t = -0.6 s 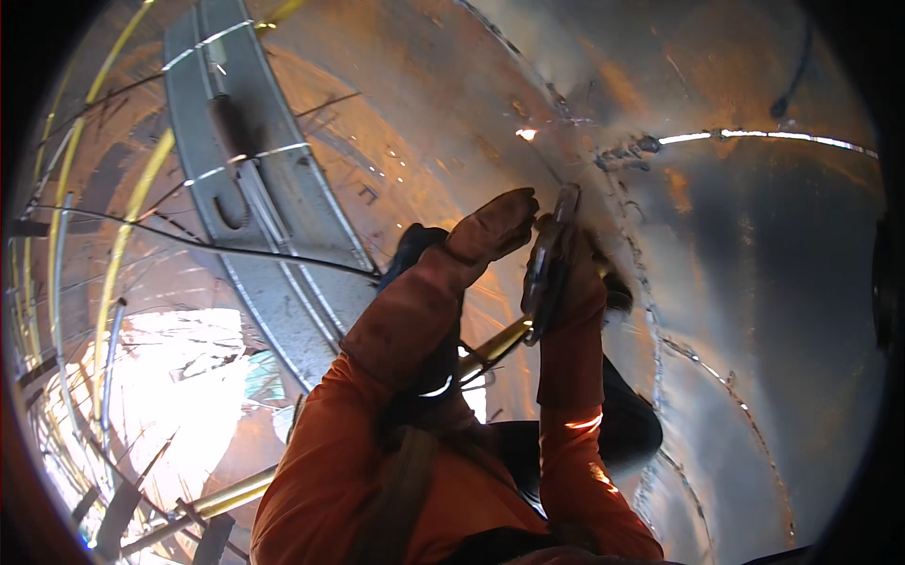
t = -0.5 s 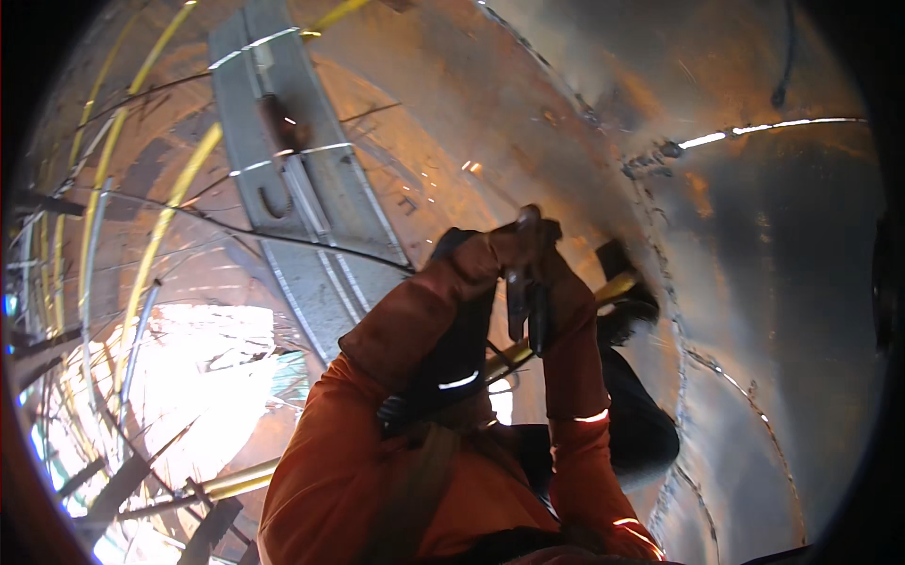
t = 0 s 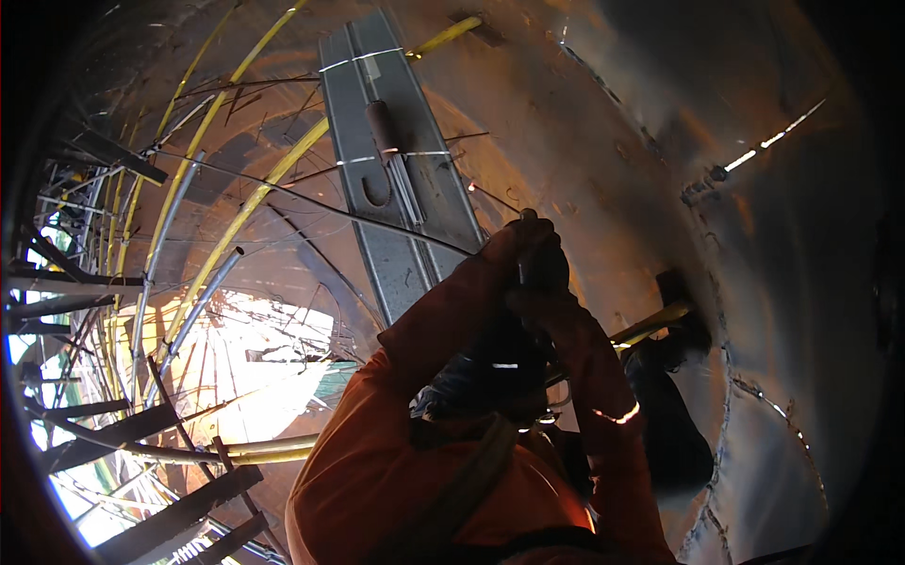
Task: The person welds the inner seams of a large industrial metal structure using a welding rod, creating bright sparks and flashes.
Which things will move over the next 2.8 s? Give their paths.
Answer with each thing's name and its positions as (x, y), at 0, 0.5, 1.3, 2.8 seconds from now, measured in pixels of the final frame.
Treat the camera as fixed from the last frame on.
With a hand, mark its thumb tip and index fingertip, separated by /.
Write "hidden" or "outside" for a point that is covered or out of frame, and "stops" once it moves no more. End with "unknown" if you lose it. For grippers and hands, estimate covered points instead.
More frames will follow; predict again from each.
welding electrode holder with cable: (530, 261) (560, 261) (546, 250) (549, 241)
short burnt welding rod stub: (496, 199) (547, 204) hidden hidden
left hand: (539, 238)/(534, 248) (589, 240)/(587, 245) (447, 218)/(442, 207) (400, 200)/(397, 200)
right hand: (504, 281)/(516, 242) (535, 266)/(565, 249) (525, 264)/(534, 247) (517, 281)/(529, 273)

